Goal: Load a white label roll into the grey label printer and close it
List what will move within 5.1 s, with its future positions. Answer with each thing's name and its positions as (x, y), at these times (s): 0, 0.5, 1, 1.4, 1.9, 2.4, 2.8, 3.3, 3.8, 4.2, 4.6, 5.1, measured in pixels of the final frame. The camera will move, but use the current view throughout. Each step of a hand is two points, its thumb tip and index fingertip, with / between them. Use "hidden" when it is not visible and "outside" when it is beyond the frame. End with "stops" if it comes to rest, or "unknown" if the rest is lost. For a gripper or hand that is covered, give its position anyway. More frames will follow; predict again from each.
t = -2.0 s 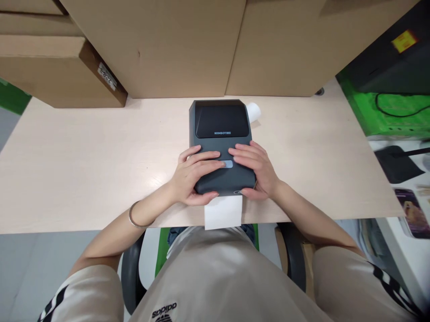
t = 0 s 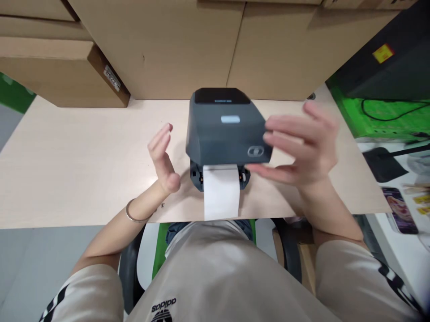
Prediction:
grey label printer with hinged lid: (224, 139) (219, 125) (219, 122) stops
large white label roll: hidden (217, 136) (215, 136) (215, 135) (272, 98) (260, 138) stops
small white paper roll: (248, 114) (248, 114) (248, 114) (248, 114) (248, 114) (248, 114) (246, 115) (260, 103) (239, 120) (219, 136) (215, 139) (216, 140)
left hand: (173, 183)/(162, 133) (198, 147)/(194, 128) (199, 147)/(201, 132) (197, 147)/(199, 134) (196, 147)/(201, 134) (195, 148)/(198, 131) stops

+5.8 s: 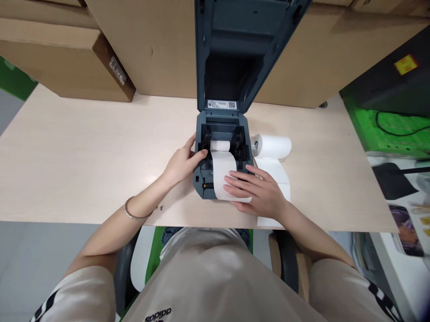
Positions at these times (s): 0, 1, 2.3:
grey label printer with hinged lid: (224, 125) (224, 124) (228, 152)
left hand: (206, 151)/(203, 136) (227, 205)/(221, 194) (204, 229)/(215, 212)
right hand: (230, 198)/(224, 188) (262, 200)/(258, 189) (240, 192)/(229, 165)

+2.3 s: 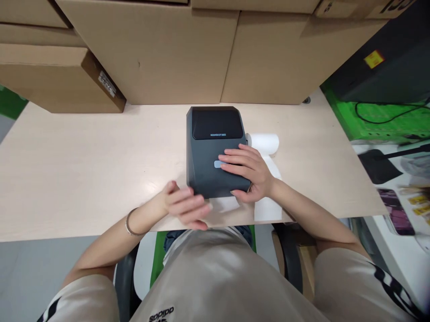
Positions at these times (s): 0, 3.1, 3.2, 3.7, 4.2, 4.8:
grey label printer with hinged lid: (218, 152) (214, 128) stops
large white label roll: (263, 144) (263, 144) (263, 144) (263, 144) (258, 144) (221, 131)
small white paper roll: hidden (264, 108) (260, 111) (245, 123) stops
left hand: (203, 231)/(213, 212) (190, 154)/(194, 132) stops
right hand: (232, 190)/(219, 165) (249, 107)/(251, 110) (249, 107)/(250, 112) (251, 120)/(249, 115) (257, 155)/(244, 139) (226, 150)/(215, 123)

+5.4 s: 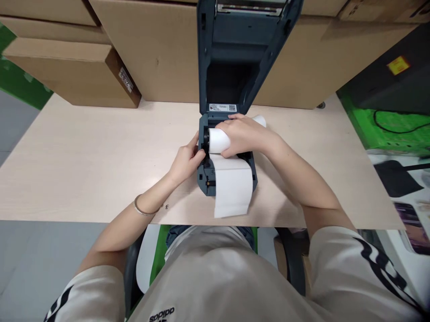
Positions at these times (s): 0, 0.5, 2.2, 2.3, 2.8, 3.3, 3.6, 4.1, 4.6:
grey label printer with hinged lid: (226, 127) (226, 127) (228, 126) (228, 126) (230, 139) (232, 149) (228, 150) stops
left hand: (201, 152)/(203, 130) (201, 151)/(204, 130) (210, 195)/(219, 176) (219, 212)/(226, 201) (183, 179)/(184, 148) unknown
right hand: (224, 152)/(219, 137) (218, 161)/(216, 138) (242, 177)/(235, 165) (322, 80)/(304, 63) unknown

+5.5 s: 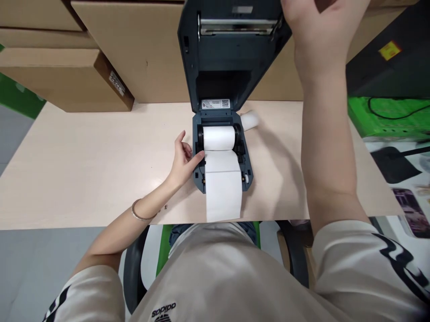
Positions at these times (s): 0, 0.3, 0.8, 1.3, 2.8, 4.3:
large white label roll: (219, 138) (219, 138) (217, 138) (225, 126) (264, 133) (264, 133)
small white paper roll: (249, 120) (249, 120) hidden hidden (246, 119) (218, 144)
left hand: (202, 154)/(186, 131) (201, 149)/(191, 135) (198, 151)/(194, 134) (197, 151)/(194, 136) stops

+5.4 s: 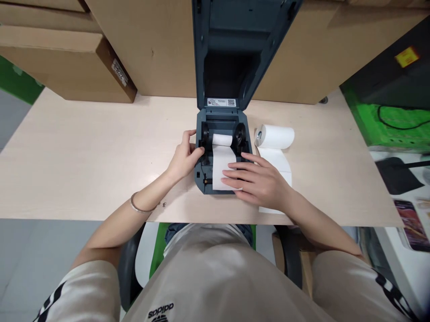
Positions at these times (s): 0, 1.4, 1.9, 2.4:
grey label printer with hinged lid: (224, 123) (225, 123) (227, 117) (228, 147)
left hand: (202, 149)/(198, 135) (222, 197)/(229, 162) (220, 194)/(232, 211) (212, 213)/(220, 233)
right hand: (233, 186)/(221, 186) outside (320, 16)/(291, 3) (244, 189)/(238, 162)

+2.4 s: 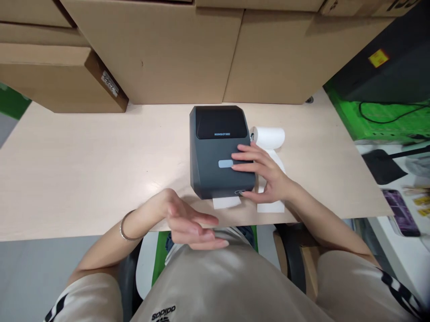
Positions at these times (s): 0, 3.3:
grey label printer with hinged lid: (222, 151) (217, 126)
left hand: (211, 218)/(220, 237) (196, 150)/(197, 130)
right hand: (240, 191)/(233, 165) (203, 138)/(207, 145)

